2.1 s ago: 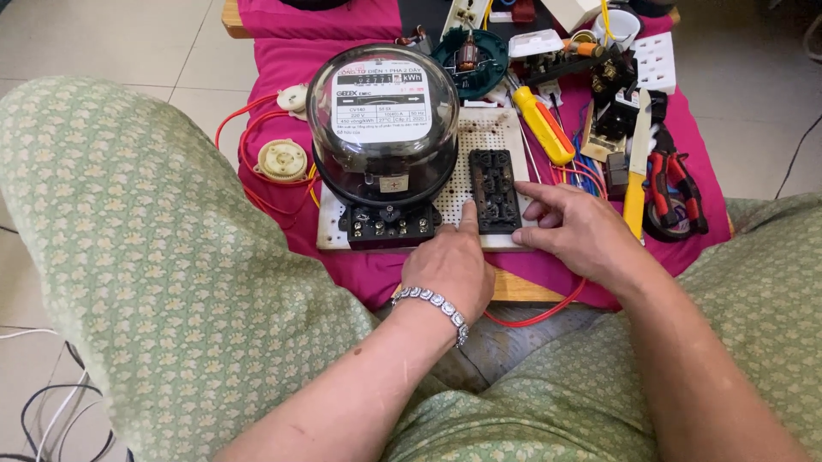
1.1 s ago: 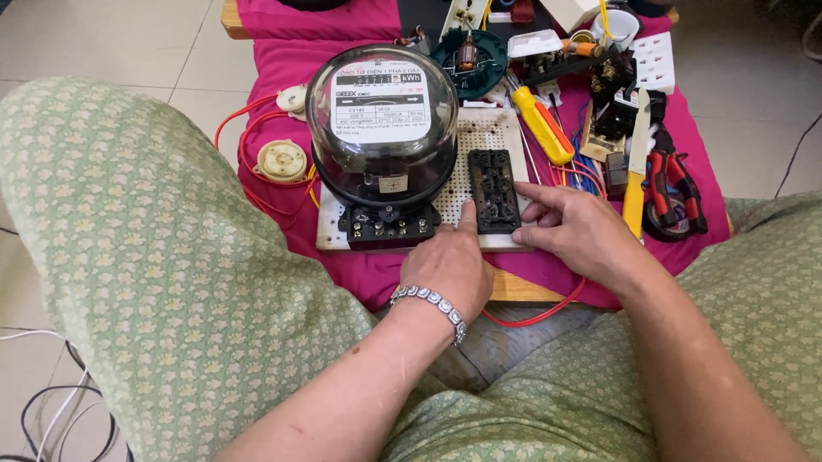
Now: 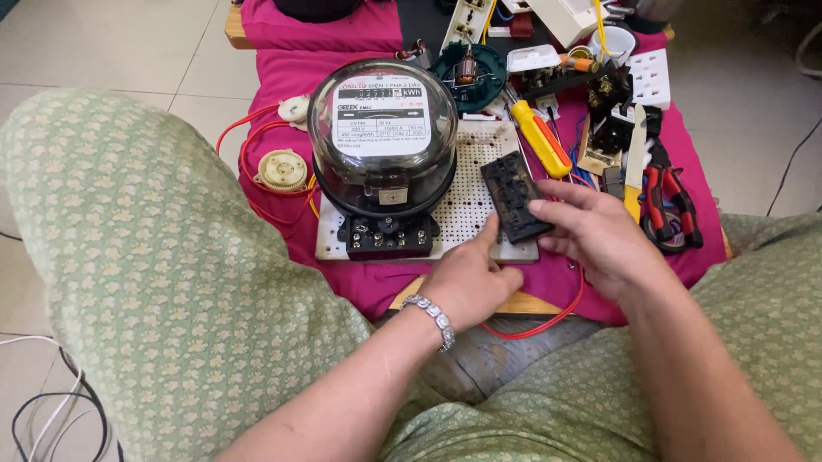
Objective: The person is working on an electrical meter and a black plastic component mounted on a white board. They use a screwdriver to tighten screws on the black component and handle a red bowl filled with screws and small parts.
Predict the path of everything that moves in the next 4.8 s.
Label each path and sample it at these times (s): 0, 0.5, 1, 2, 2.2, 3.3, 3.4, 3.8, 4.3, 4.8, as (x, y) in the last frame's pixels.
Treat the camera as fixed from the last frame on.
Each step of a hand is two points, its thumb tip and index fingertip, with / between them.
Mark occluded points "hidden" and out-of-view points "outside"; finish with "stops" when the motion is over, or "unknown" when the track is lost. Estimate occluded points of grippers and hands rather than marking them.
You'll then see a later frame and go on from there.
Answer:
black rectangular socket block: (516, 198) (519, 181) (548, 182) (508, 198) (506, 200) (502, 201) (501, 201) (501, 200) (499, 199) (487, 198)
left hand: (511, 278)/(490, 223) (500, 268)/(483, 213) (518, 286)/(525, 284) (494, 250)/(494, 212) (501, 252)/(478, 171) (486, 248)/(479, 185) (487, 247)/(478, 184) (489, 246)/(476, 183) (482, 251)/(474, 189) (476, 250)/(460, 192)
right hand: (531, 205)/(540, 186) (542, 209)/(544, 180) (571, 203)/(563, 186) (518, 212)/(530, 199) (517, 216)/(531, 200) (533, 219)/(526, 198) (540, 219)/(526, 199) (543, 223)/(526, 198) (528, 224)/(522, 201) (519, 227)/(510, 201)

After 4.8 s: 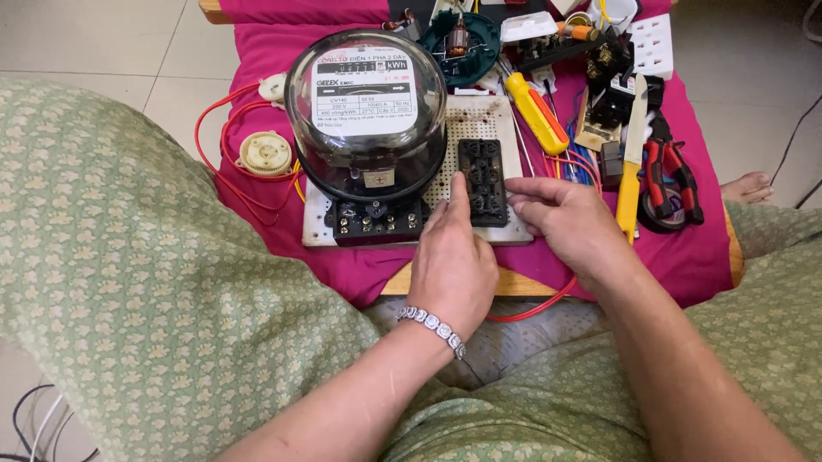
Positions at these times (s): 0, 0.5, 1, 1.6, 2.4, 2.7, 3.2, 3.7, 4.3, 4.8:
right hand: (517, 211)/(507, 184) (518, 216)/(506, 183) (518, 216)/(503, 186) (521, 214)/(504, 186) (527, 203)/(515, 175) (527, 201)/(513, 179) (532, 203)/(517, 189) stops

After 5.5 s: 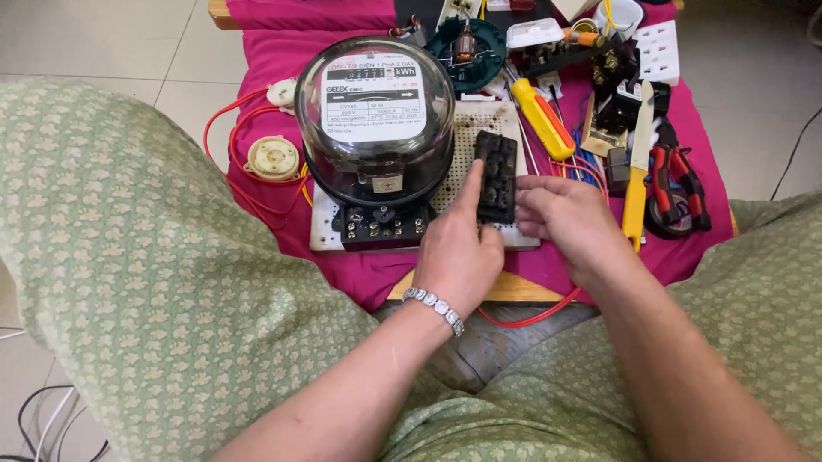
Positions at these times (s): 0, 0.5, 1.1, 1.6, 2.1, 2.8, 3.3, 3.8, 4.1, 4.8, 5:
black rectangular socket block: (495, 177) (484, 159) stops
left hand: (483, 232)/(474, 163) (494, 221)/(486, 147) (497, 224)/(489, 154) (483, 218)/(468, 151) stops
right hand: (522, 197)/(517, 183) (512, 178)/(510, 162) (516, 175)/(508, 160) (516, 175)/(508, 161) (525, 176)/(516, 157) (525, 178)/(516, 159) (527, 179)/(517, 156) (524, 177)/(516, 157) stops

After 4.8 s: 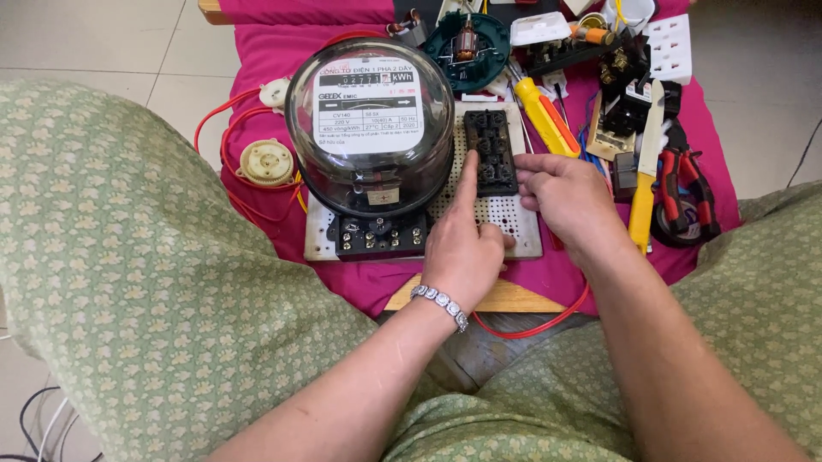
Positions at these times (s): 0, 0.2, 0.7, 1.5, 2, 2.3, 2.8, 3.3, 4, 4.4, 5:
black rectangular socket block: (491, 153) (488, 155) (492, 194) (492, 196) (492, 196) (493, 195) (495, 195) (494, 160) (489, 188) stops
left hand: (486, 234)/(471, 152) (486, 235)/(471, 155) (484, 258)/(469, 197) (477, 249)/(465, 202) (477, 252)/(465, 202) (477, 251)/(467, 201) (478, 251)/(470, 198) (482, 242)/(468, 166) (483, 247)/(469, 193) (480, 254)/(465, 203) (482, 254)/(465, 203)
right hand: (532, 184)/(521, 160) (533, 186)/(517, 162) (547, 204)/(523, 197) (539, 212)/(522, 190) (533, 221)/(520, 191) (535, 225)/(522, 190) (535, 224)/(525, 190) (530, 185)/(523, 155) (538, 204)/(522, 184) (540, 205)/(519, 195) (541, 207)/(519, 196)

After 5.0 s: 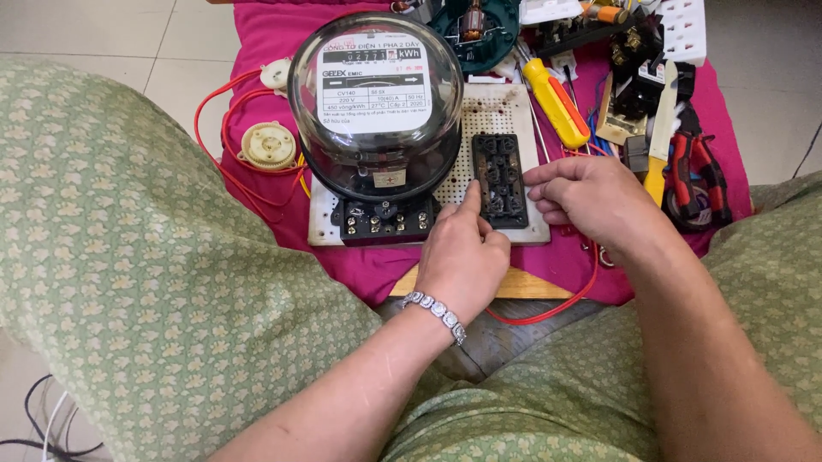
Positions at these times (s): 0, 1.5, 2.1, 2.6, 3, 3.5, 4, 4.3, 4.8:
black and white circuit breaker: (646, 91) (646, 91) (646, 91) (646, 91) (646, 91) (655, 85) (682, 51) (655, 40) (550, 73)
left hand: (490, 241)/(472, 189) (490, 243)/(468, 189) (488, 243)/(470, 189) (492, 242)/(464, 181) (528, 228)/(543, 144) (521, 214)/(528, 137) (520, 213)/(528, 143) (519, 214)/(529, 146) (525, 216)/(535, 150)
right hand: (550, 194)/(527, 183) (545, 193)/(525, 180) (547, 196)/(525, 180) (545, 196)/(528, 183) (623, 117)/(609, 121) (628, 95)/(675, 98) (662, 65)/(716, 58) (646, 73)/(692, 41) (568, 98)/(570, 52)

